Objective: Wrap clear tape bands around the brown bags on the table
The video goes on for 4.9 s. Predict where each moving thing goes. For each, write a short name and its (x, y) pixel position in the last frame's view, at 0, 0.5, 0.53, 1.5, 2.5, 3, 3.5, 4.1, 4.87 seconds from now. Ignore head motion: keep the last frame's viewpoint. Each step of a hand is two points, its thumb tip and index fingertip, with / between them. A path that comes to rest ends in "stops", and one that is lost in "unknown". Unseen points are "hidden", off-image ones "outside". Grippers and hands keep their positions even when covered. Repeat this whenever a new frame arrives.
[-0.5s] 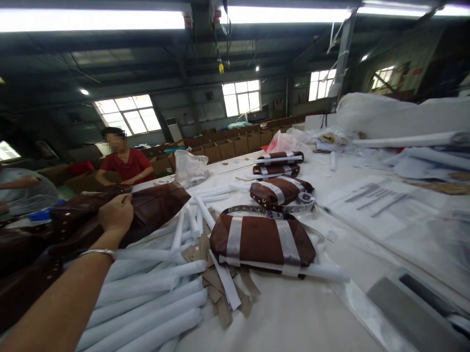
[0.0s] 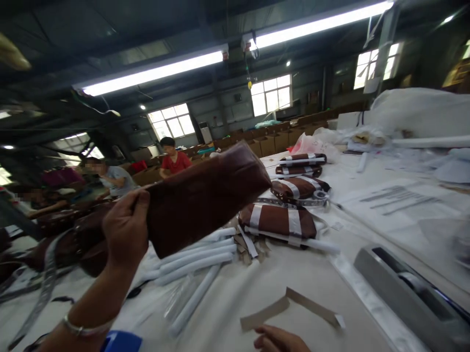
brown leather bag: (207, 230) hidden hidden outside outside outside outside outside outside

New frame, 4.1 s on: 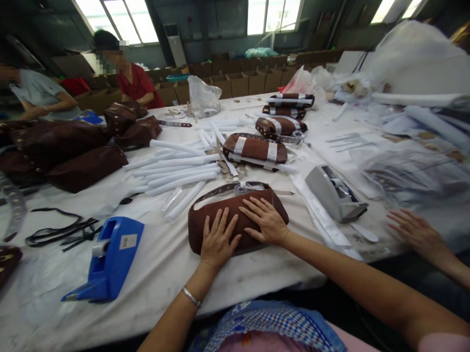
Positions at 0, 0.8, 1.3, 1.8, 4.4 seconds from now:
brown leather bag: (237, 221) (237, 218) (236, 223) (236, 221) (240, 231)
left hand: (239, 235)/(237, 216) (240, 245)/(232, 222) (230, 248)/(224, 226) (220, 248)/(211, 228) (272, 260)/(277, 261)
right hand: (247, 230)/(241, 209) (255, 218)/(258, 192) (255, 215)/(257, 195) (226, 236)/(219, 216) (228, 226)/(225, 204)

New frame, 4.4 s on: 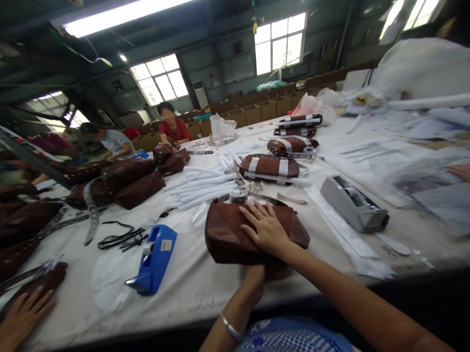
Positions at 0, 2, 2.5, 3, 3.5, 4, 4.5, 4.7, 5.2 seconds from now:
brown leather bag: (253, 233) (262, 230) (265, 231) (266, 237) (261, 240) (262, 241) (256, 239) (254, 239) (253, 236)
left hand: (283, 259)/(291, 264) (281, 237)/(274, 220) (266, 244)/(267, 236) (273, 253)/(268, 234) stops

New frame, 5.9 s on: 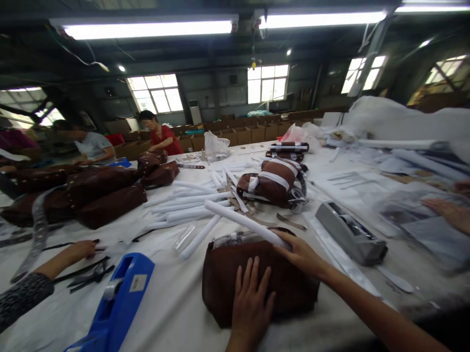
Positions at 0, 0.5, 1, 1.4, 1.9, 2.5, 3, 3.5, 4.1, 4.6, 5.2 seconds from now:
brown leather bag: (258, 277) (258, 280) (262, 271) (263, 273) (261, 277) (259, 279) (255, 280) (254, 284) (252, 281) (250, 276) (245, 266)
white foam tube: (246, 223) (289, 240) (279, 335) (278, 330) (279, 311) (221, 328) (221, 329) (221, 334) (288, 299) (284, 286) (260, 266)
clear tape band: hidden hidden hidden hidden hidden hidden hidden hidden hidden (339, 259) (319, 308)
left hand: (273, 292)/(270, 268) (271, 305)/(272, 276) (252, 297)/(269, 276) (263, 302)/(271, 277) (262, 307)/(277, 285) (267, 308)/(284, 287) (263, 308)/(284, 289) (266, 308)/(279, 289) (249, 304)/(270, 287) (247, 300)/(264, 277) (240, 287)/(243, 262)
right hand: (274, 245)/(267, 231) (324, 286)/(315, 267) (346, 346)/(331, 329) (328, 326)/(313, 311) (316, 313)/(300, 302) (315, 328)/(299, 307) (319, 286)/(311, 277) (310, 279)/(305, 272) (340, 265)/(332, 254) (342, 270)/(332, 266) (302, 262)/(306, 244)

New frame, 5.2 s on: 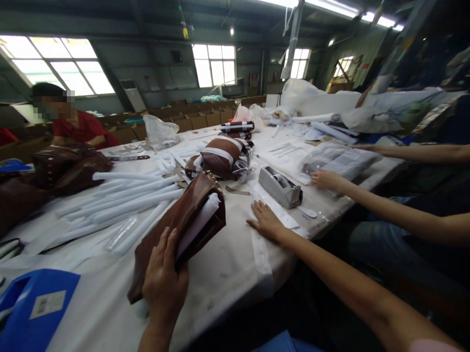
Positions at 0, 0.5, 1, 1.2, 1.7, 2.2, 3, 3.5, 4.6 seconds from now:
brown leather bag: (180, 235) (173, 232) (185, 233) (200, 241) (213, 248) (206, 251) (199, 248) (200, 245) (202, 244)
white foam tube: (192, 229) (185, 226) (205, 231) (229, 244) (162, 308) (148, 314) (146, 313) (148, 309) (150, 308)
clear tape band: (261, 250) (259, 266) (249, 270) (256, 284) (258, 283) (242, 278) (228, 238) (228, 236) (225, 231)
left hand: (180, 256)/(173, 230) (175, 252)/(160, 231) (184, 259)/(185, 232) (198, 270)/(212, 240) (228, 266)/(234, 249) (216, 270)/(225, 252) (207, 276)/(218, 246) (220, 267)/(232, 246) (219, 267)/(231, 245)
right hand: (246, 220)/(250, 205) (242, 238)/(241, 221) (222, 212)/(215, 208) (257, 191)/(250, 185) (216, 212)/(227, 212) (216, 198)/(218, 197) (240, 256)/(230, 260) (254, 293)/(242, 288) (240, 262)/(230, 252)

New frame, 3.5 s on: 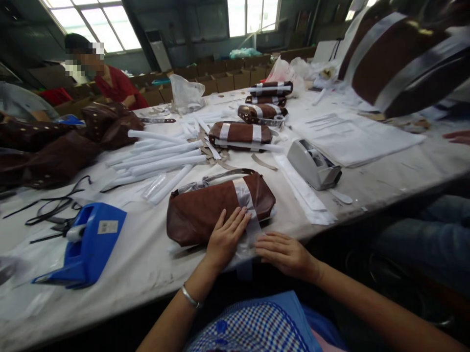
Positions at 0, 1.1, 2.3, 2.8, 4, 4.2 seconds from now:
left hand: (236, 230)/(250, 214) (235, 230)/(249, 214) (233, 230)/(247, 213) (237, 229)/(252, 216) (246, 225)/(250, 217) (244, 225)/(249, 218)
right hand: (266, 258)/(255, 251) (256, 230)/(247, 220) (260, 226)/(249, 227) (267, 240)/(255, 240) (267, 240)/(255, 233) (275, 262)/(256, 259)

